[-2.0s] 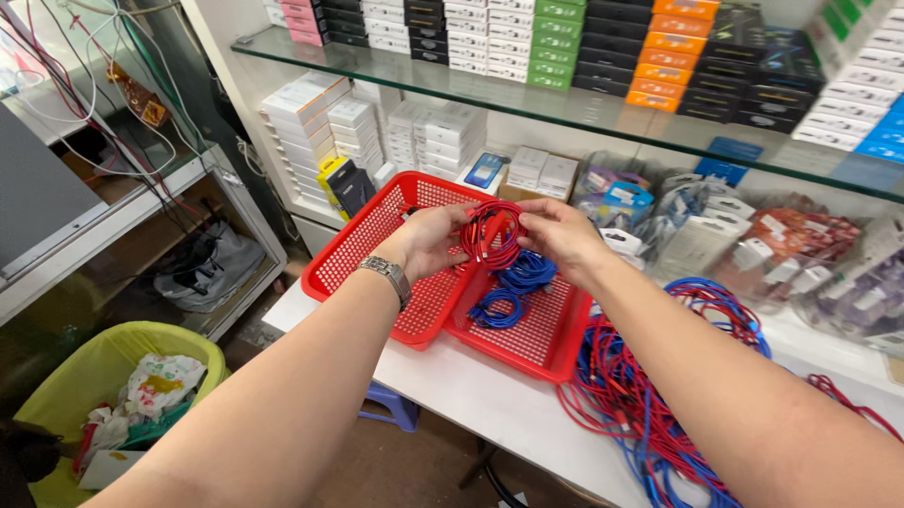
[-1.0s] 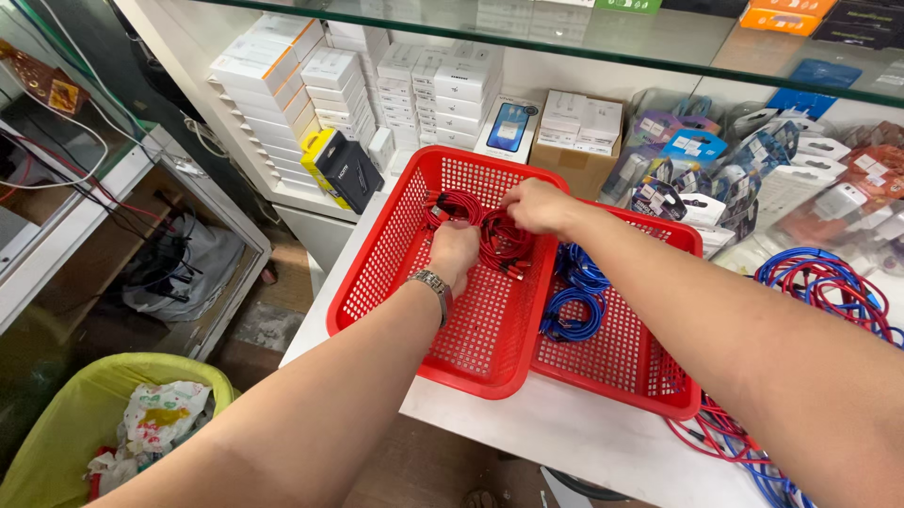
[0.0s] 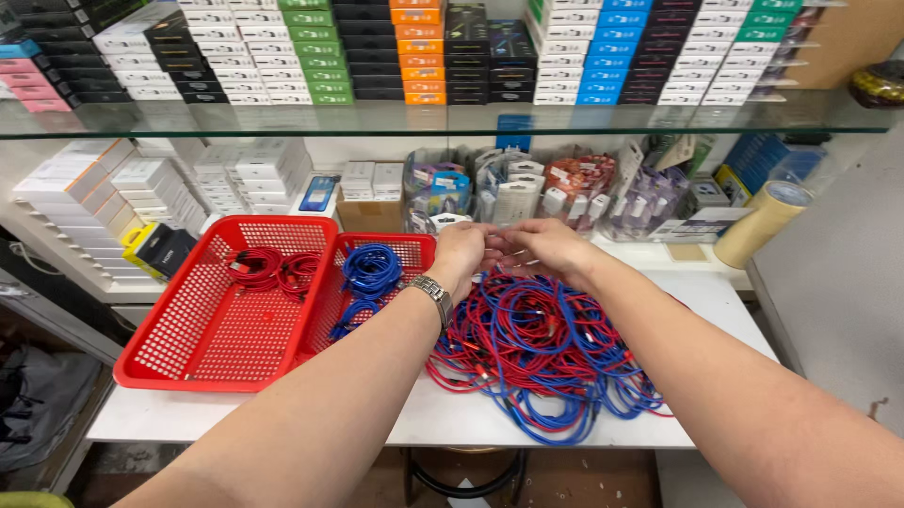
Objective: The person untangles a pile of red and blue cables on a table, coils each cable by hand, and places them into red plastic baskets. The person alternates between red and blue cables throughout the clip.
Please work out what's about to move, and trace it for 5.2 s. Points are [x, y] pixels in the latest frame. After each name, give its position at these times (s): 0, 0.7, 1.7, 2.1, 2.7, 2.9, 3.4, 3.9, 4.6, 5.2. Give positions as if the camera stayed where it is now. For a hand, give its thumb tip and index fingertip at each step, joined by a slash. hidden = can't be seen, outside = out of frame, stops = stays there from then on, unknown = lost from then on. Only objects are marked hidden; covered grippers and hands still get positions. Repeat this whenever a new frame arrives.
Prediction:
blue charging cable: hidden hidden hidden hidden [586, 221] [603, 198] [525, 215] [507, 232] [550, 261] [520, 224]
tangled pile of red and blue cables: [537, 346] [580, 333] [568, 335] [570, 337] [588, 340] [599, 331] [600, 327] [572, 327] [581, 334] [577, 333]
left hand: [480, 234]/[498, 230] [512, 313]/[496, 316] [523, 290]/[513, 289] [516, 328]/[479, 295] [582, 230]/[567, 227] [597, 200]/[579, 202] [502, 215]/[488, 195] [485, 217]/[475, 219] [560, 260]/[539, 230] [501, 195]/[511, 193]
right hand: [509, 235]/[498, 238] [642, 246]/[648, 245] [625, 321]/[617, 307] [618, 276]/[612, 257] [573, 282]/[585, 231] [613, 235]/[608, 216] [694, 275]/[676, 269] [662, 316]/[642, 321] [581, 292]/[581, 292] [565, 276]/[564, 279]

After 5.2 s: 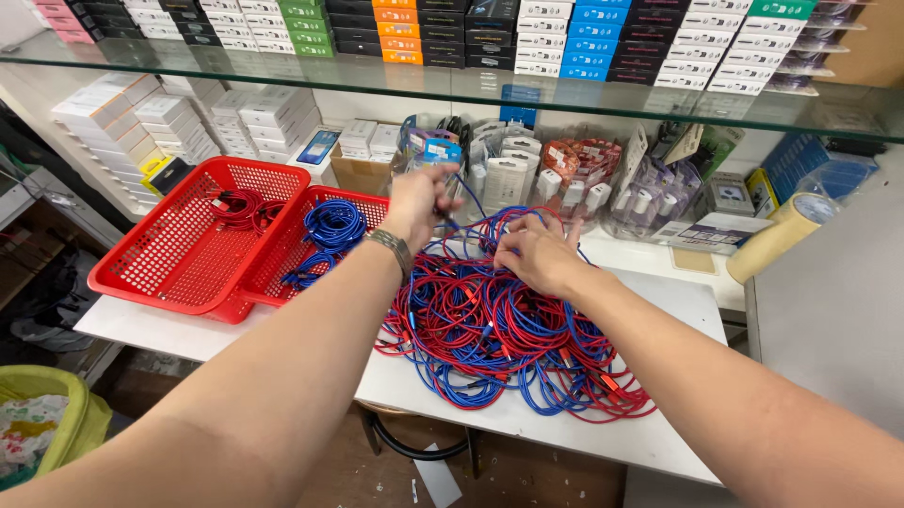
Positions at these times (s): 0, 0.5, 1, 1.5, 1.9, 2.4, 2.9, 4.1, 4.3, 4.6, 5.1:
blue charging cable: [463, 200] [524, 220] [453, 230] [444, 153] [470, 200] [460, 203] [487, 184] [422, 141] [404, 163] [418, 207] [320, 204]
tangled pile of red and blue cables: [501, 317] [520, 322] [486, 319] [505, 322] stops
left hand: [444, 169]/[458, 168] [473, 229]/[491, 257] [443, 206]/[462, 210] [418, 129]/[454, 186] [455, 187]/[459, 217] [466, 183]/[463, 199] [382, 182]/[402, 190] [357, 211]/[380, 213] [401, 225]/[412, 200] [389, 223]/[408, 228] [338, 154]/[375, 159]
right hand: [501, 259]/[502, 262] [514, 136]/[499, 124] [481, 234]/[489, 230] [455, 154]/[440, 152] [467, 224]/[462, 225] [508, 206]/[509, 228] [537, 144]/[523, 157] [412, 118]/[409, 139] [404, 104]/[393, 128] [435, 154]/[424, 164] [420, 196]/[446, 184]

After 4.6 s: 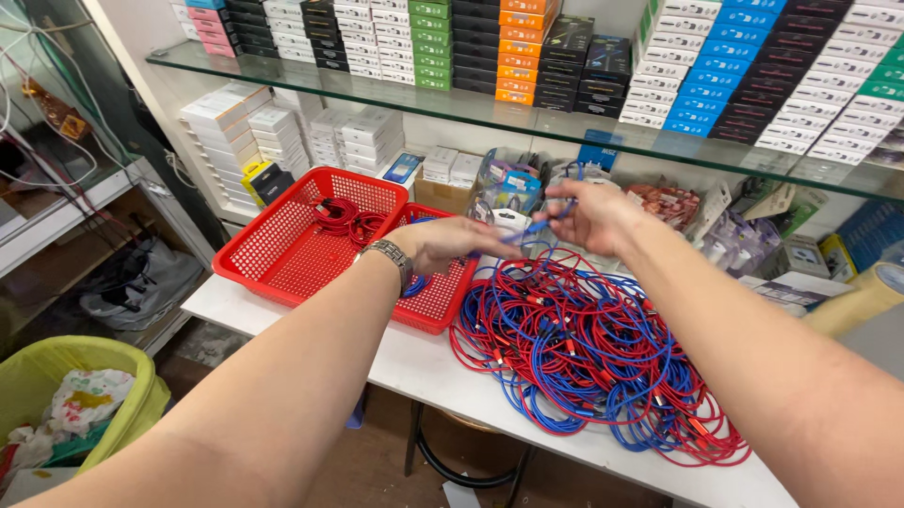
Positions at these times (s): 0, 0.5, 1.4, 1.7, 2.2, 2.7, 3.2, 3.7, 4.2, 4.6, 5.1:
blue charging cable: [531, 229] [455, 213] [476, 180] [426, 213] [554, 236] [519, 272] [557, 248] [606, 247] [568, 205] [510, 197] [537, 262]
left hand: [508, 240]/[517, 247] [484, 171]/[512, 180] [477, 183]/[490, 195] [436, 172]/[441, 170] [520, 207]/[518, 214] [468, 196]/[462, 184] [533, 231]/[539, 237] [538, 264]/[542, 273] [539, 230]/[540, 253] [497, 144]/[511, 143] [540, 253]/[549, 272]
right hand: [553, 182]/[540, 190] [526, 219]/[545, 211] [513, 240]/[506, 223] [531, 171]/[527, 191] [516, 149]/[497, 162] [615, 129]/[610, 127] [770, 311]/[745, 288] [727, 269]/[706, 261] [649, 201]/[646, 207] [503, 320]/[486, 317] [586, 250]/[580, 256]

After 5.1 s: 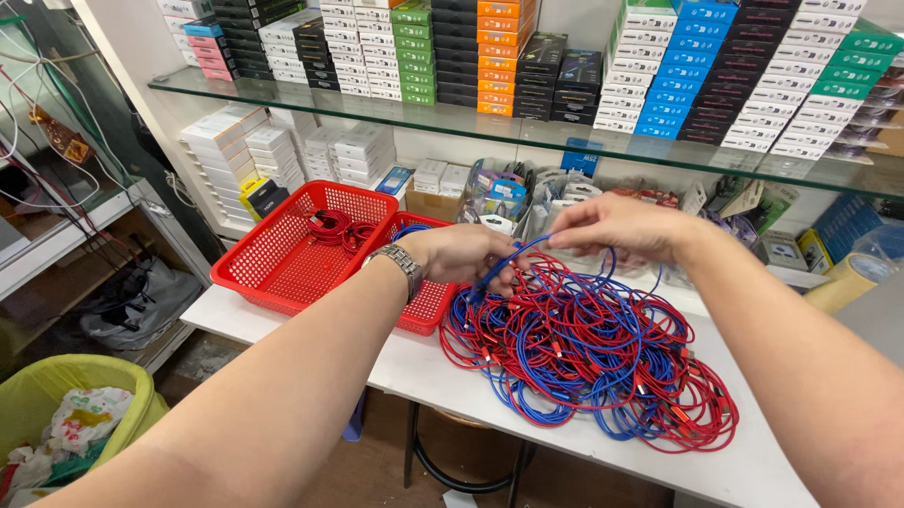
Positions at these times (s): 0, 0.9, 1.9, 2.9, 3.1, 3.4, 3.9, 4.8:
blue charging cable: [511, 255] [464, 203] [480, 214] [513, 249] [519, 217] [467, 245] [516, 204] [507, 248]
left hand: [514, 247]/[523, 265] [428, 167]/[445, 157] [415, 198]/[426, 207] [532, 208]/[530, 228] [504, 150]/[511, 158] [486, 210]/[499, 230] [501, 158]/[503, 171] [519, 198]/[510, 219]
right hand: [554, 241]/[550, 248] [514, 281]/[522, 277] [643, 227]/[634, 234] [582, 214]/[576, 217] [508, 275]/[488, 290] [484, 295]/[477, 319] [586, 238]/[573, 247] [536, 213]/[521, 225]

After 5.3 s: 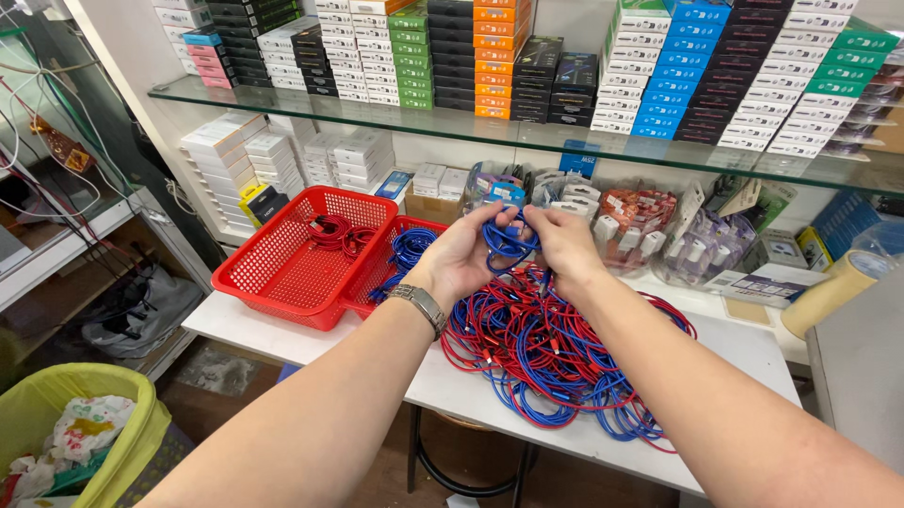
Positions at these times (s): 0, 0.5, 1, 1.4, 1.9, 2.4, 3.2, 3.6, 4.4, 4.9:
blue charging cable: [508, 240] [473, 228] [489, 210] [494, 229] [479, 236] [467, 202] [421, 252] [564, 239] [465, 220] [476, 199]
left hand: [498, 200]/[506, 210] [449, 202]/[452, 207] [460, 185]/[464, 196] [482, 183]/[483, 199] [461, 204]/[475, 213] [457, 162]/[451, 173] [416, 176]/[426, 181] [499, 276]/[478, 283] [407, 210]/[397, 221] [424, 198]/[430, 218]
right hand: [529, 209]/[520, 219] [518, 283]/[518, 308] [600, 269]/[597, 249] [516, 227]/[501, 234] [513, 214]/[491, 240] [564, 294]/[578, 310] [503, 360]/[498, 369] [609, 193]/[587, 199] [587, 311]/[592, 334] [553, 332]/[548, 319]

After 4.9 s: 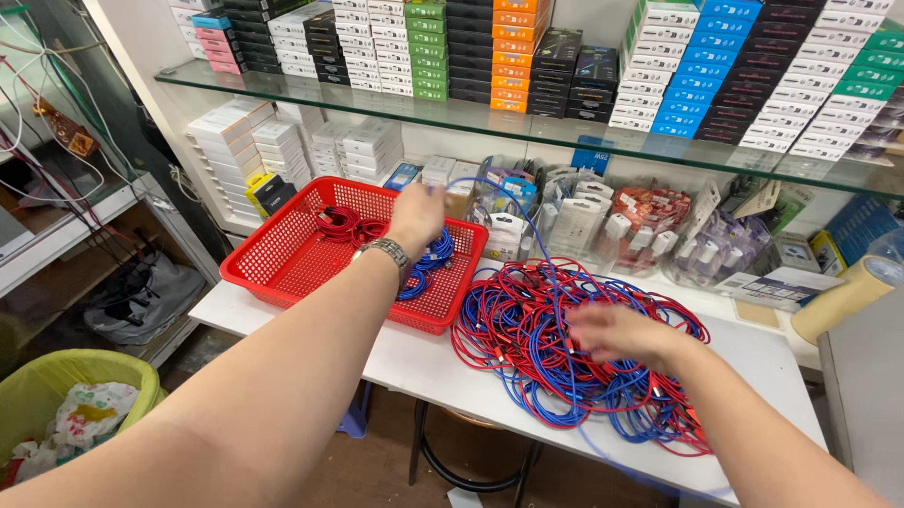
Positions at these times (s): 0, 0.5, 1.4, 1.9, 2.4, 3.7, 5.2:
blue charging cable: [494, 192] [491, 235] [508, 237] [495, 201] [499, 256] [514, 247] [486, 254]
left hand: [441, 190]/[446, 210] [494, 194]/[487, 232] [520, 203]/[528, 259] [489, 150]/[508, 156] [515, 216]/[507, 246] [507, 236]/[509, 238] [489, 240]/[491, 250]
right hand: [569, 330]/[563, 317] [588, 164]/[573, 175] [588, 200]/[578, 215] [489, 277]/[466, 288] [571, 235]/[556, 242] [537, 241]/[533, 247] [504, 254]/[500, 255]

